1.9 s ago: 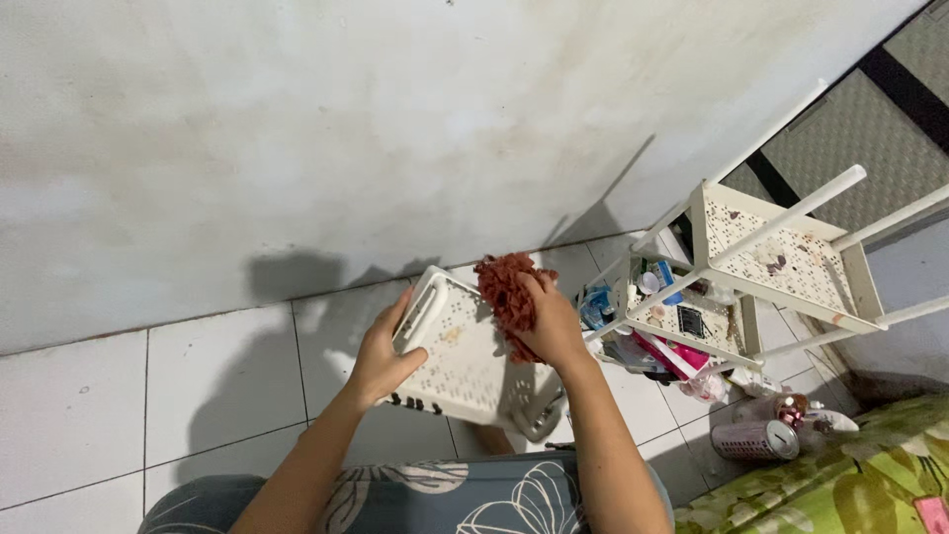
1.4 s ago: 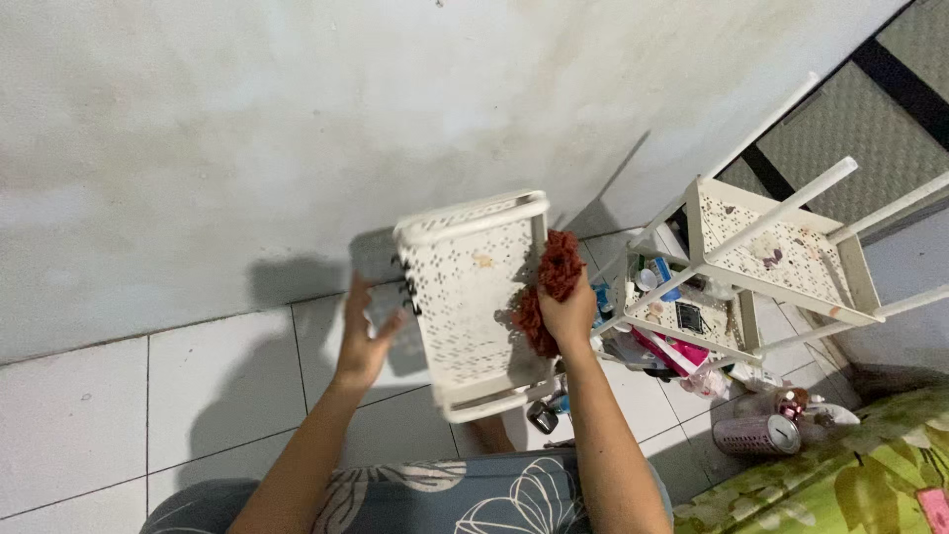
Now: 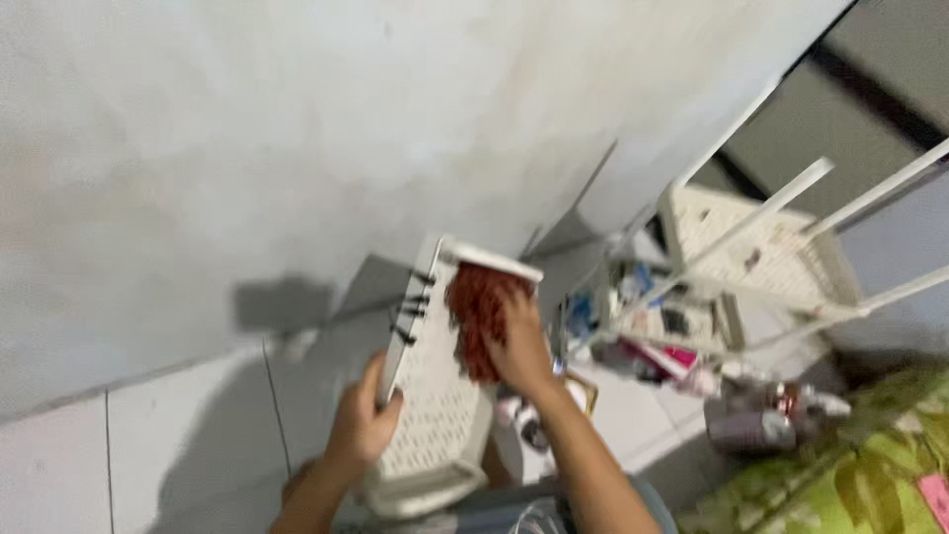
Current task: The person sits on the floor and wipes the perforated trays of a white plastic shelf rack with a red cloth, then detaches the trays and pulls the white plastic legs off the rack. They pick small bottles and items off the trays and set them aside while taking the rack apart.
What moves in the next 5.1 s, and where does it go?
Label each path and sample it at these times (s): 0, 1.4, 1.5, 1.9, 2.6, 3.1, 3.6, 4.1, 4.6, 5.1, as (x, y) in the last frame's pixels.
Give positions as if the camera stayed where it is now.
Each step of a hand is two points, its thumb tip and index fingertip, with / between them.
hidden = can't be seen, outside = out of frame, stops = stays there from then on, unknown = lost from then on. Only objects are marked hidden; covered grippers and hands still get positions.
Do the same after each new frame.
white perforated tray with handles: (442, 378) (409, 419) (401, 434) (392, 456) (408, 417) (403, 284) (403, 299) (480, 352) (436, 329) (428, 304)
red shaggy cloth: (482, 314) (481, 346) (449, 360) (464, 354) (498, 351) (541, 355) (565, 306) (480, 337) (493, 338) (468, 358)
left hand: (401, 389)/(387, 341) (390, 385)/(389, 350) (395, 395)/(391, 371) (402, 398)/(412, 366) (385, 377)/(342, 313) (305, 353)/(258, 315) (302, 353)/(278, 319) (395, 377)/(377, 337) (346, 378)/(330, 331) (337, 353)/(303, 304)
right hand: (485, 332)/(497, 284) (467, 350)/(476, 316) (452, 377)/(461, 325) (459, 355)/(457, 332) (491, 368)/(493, 322) (534, 320)/(531, 310) (571, 290)/(586, 276) (475, 353)/(468, 298) (494, 356)/(492, 312) (456, 387)/(440, 347)

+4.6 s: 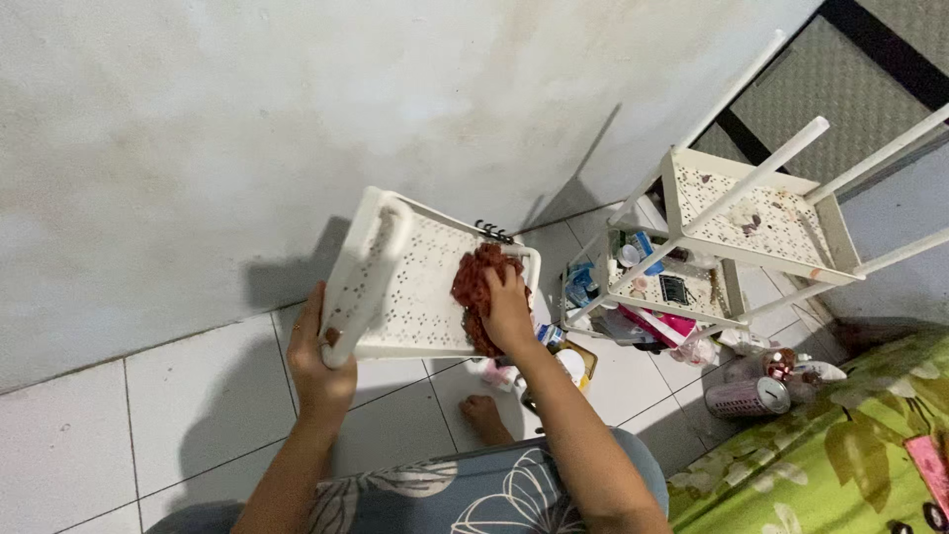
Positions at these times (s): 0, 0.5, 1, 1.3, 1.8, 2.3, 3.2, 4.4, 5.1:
white perforated tray with handles: (427, 285) (418, 261) (488, 212) (453, 243) (390, 254) (433, 265) (454, 315) (448, 240) (426, 271)
red shaggy cloth: (485, 294) (461, 313) (526, 308) (548, 316) (483, 297) (464, 297) (543, 273) (509, 306) (463, 306)
left hand: (342, 333)/(323, 289) (332, 311)/(295, 264) (361, 299)/(352, 281) (379, 307)/(373, 293) (361, 302)/(352, 297) (399, 327)/(387, 323) (427, 361)/(410, 345) (415, 377)/(423, 340) (429, 373)/(422, 354)
right hand: (486, 312)/(483, 269) (450, 341)/(432, 304) (498, 295)/(504, 264) (532, 296)/(500, 288) (463, 300)/(482, 267) (452, 288)/(464, 261) (517, 267)/(523, 248) (490, 275)/(506, 266) (429, 323)/(460, 274)

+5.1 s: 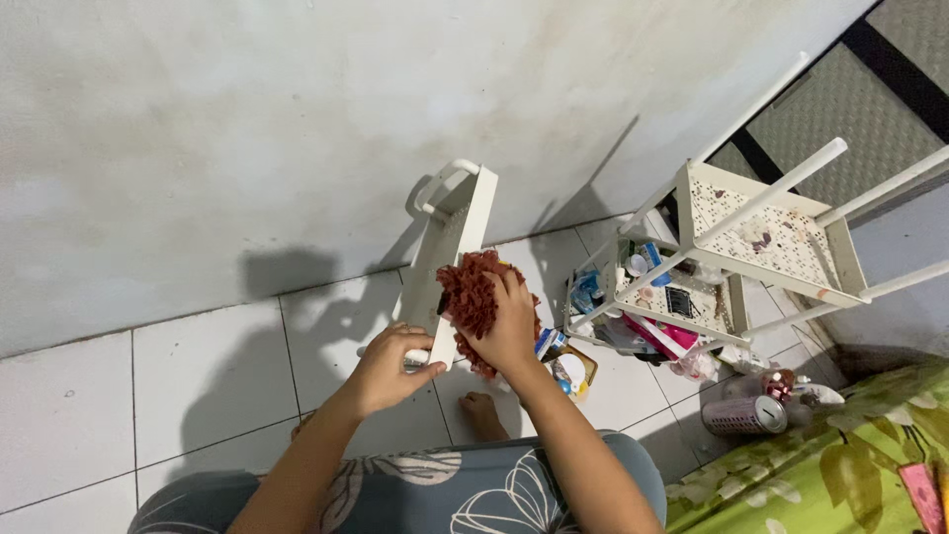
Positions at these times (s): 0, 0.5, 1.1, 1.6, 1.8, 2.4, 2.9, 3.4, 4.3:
white perforated tray with handles: (448, 267) (458, 288) (447, 260) (434, 249) (427, 253) (360, 273) (365, 265) (472, 250) (447, 300)
red shaggy cloth: (482, 304) (506, 285) (480, 316) (461, 327) (451, 326) (490, 324) (513, 294) (549, 342) (447, 352)
left hand: (443, 368)/(437, 349) (451, 384)/(450, 368) (451, 368)/(449, 349) (433, 357)/(434, 327) (421, 357)/(418, 329) (350, 302)/(339, 268) (344, 319)/(329, 285) (382, 335)/(396, 307) (436, 376)/(418, 312)
right hand: (447, 318)/(482, 272) (476, 291)/(514, 250) (455, 320)/(463, 300) (438, 359)/(443, 325) (430, 366)/(428, 339) (480, 329)/(461, 305) (544, 267)/(526, 262) (554, 268)/(502, 257) (418, 343)/(425, 319)

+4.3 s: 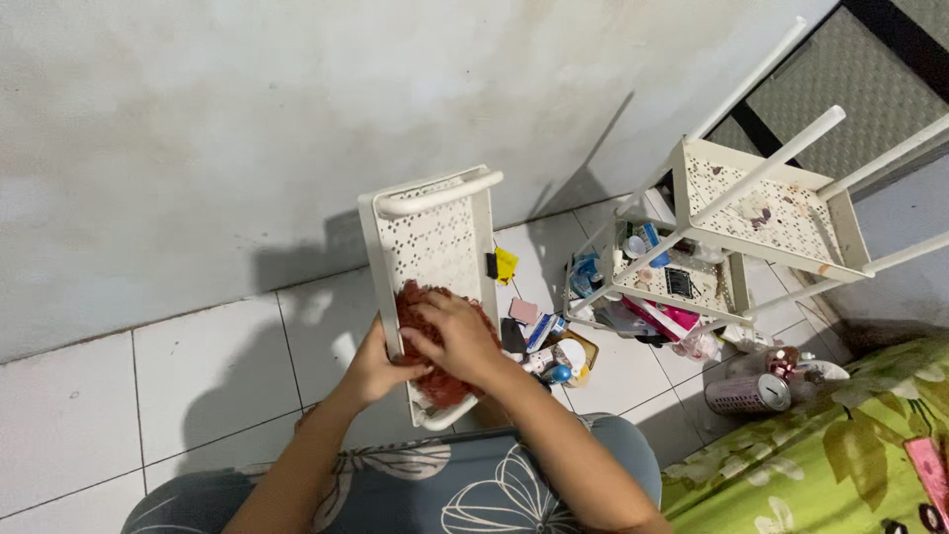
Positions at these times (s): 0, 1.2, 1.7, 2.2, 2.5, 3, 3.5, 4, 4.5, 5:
white perforated tray with handles: (437, 289) (344, 280) (386, 261) (408, 269) (455, 307) (463, 299) (440, 243) (666, 142) (570, 191) (603, 219)
red shaggy cloth: (439, 341) (421, 333) (519, 285) (424, 331) (457, 265) (442, 311) (529, 274) (562, 250) (559, 281) (632, 270)
left hand: (429, 366)/(409, 303) (353, 338)/(345, 317) (362, 308)/(348, 287) (373, 305)/(365, 286) (409, 331)/(401, 306) (412, 322)/(406, 293) (387, 286)/(371, 268) (510, 240)/(476, 230) (485, 302)/(466, 289) (477, 327)/(441, 305)
right hand: (409, 333)/(416, 309) (400, 375)/(390, 332) (506, 267)/(540, 236) (425, 363)/(407, 313) (476, 278)/(459, 243) (428, 336)/(440, 287) (536, 272)/(556, 241) (571, 250)/(604, 228) (557, 298)/(588, 254) (628, 290)/(665, 251)

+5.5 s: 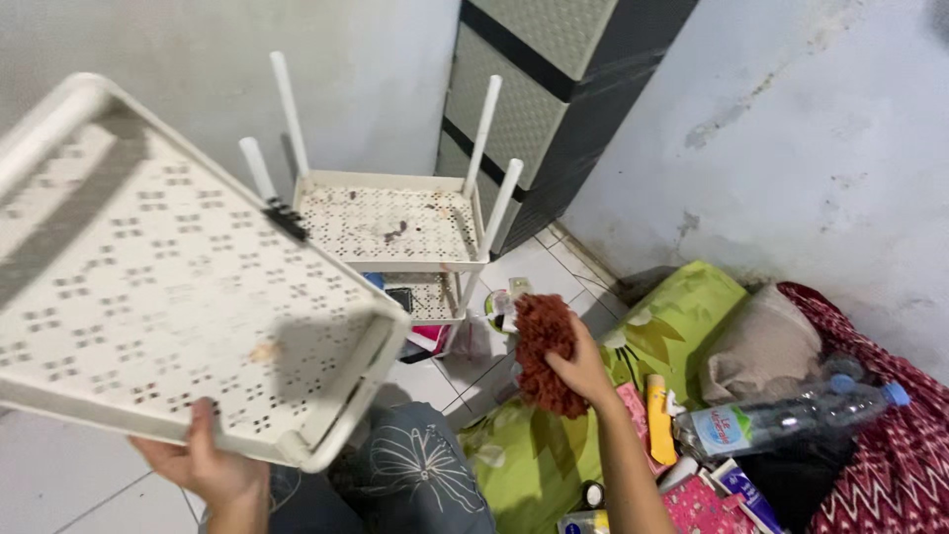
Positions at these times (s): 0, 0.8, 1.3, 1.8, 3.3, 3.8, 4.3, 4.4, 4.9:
white perforated tray with handles: (185, 289) (514, 350) (530, 366) (623, 376) (631, 386) stops
red shaggy cloth: (549, 353) (610, 396) (625, 431) hidden hidden hidden hidden hidden hidden
left hand: (209, 408)/(143, 396) (476, 355)/(472, 342) (501, 372)/(494, 354) (556, 395)/(544, 359) outside (335, 391)/(315, 371) (296, 298)/(277, 289) (292, 284)/(276, 279) (346, 299)/(348, 288)
right hand: (550, 354)/(565, 310) (607, 398)/(631, 366) (616, 394)/(629, 377) (670, 427)/(672, 408) (422, 472)/(416, 412) (420, 329)/(416, 302) (408, 285)/(406, 290) (405, 291)/(406, 289) (397, 333)/(386, 321)

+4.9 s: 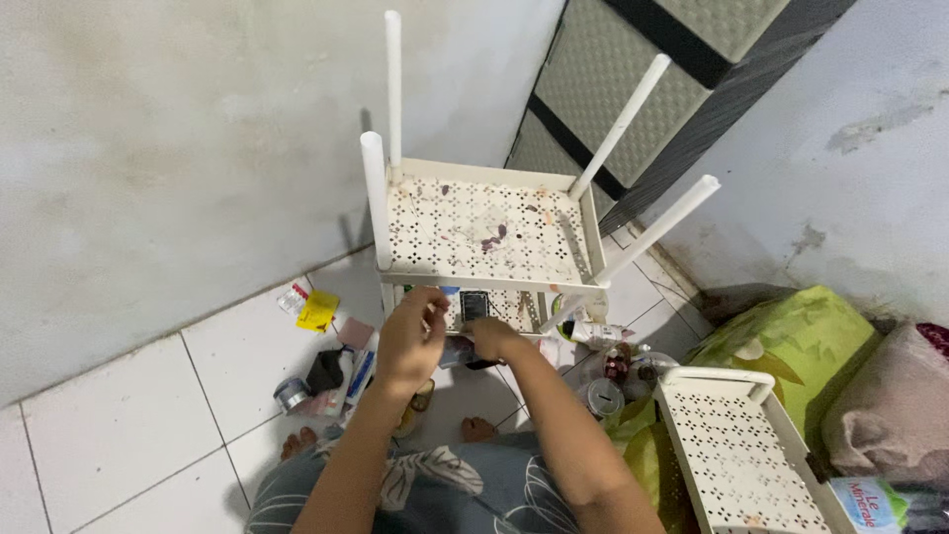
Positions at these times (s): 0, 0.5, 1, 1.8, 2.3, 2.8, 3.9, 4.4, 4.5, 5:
small black square compact: (474, 306) (472, 305) (386, 340) hidden hidden hidden hidden hidden hidden hidden
small white wipe: hidden hidden hidden hidden hidden (497, 330) (551, 185) (561, 191) (544, 191) (455, 192)
left hand: (437, 317)/(441, 305) (429, 364)/(419, 338) (346, 367)/(337, 351) (428, 359)/(420, 334) (437, 345)/(440, 328) (482, 337)/(472, 319) (422, 298)/(390, 257) stops
right hand: (475, 345)/(463, 329) (474, 339)/(470, 321) (416, 364)/(421, 354) (495, 305)/(502, 290) (493, 273)/(497, 263) (509, 331)/(506, 321) (556, 196)/(561, 191) (569, 196)/(573, 192) (579, 203)/(578, 199) (461, 200)/(451, 190)

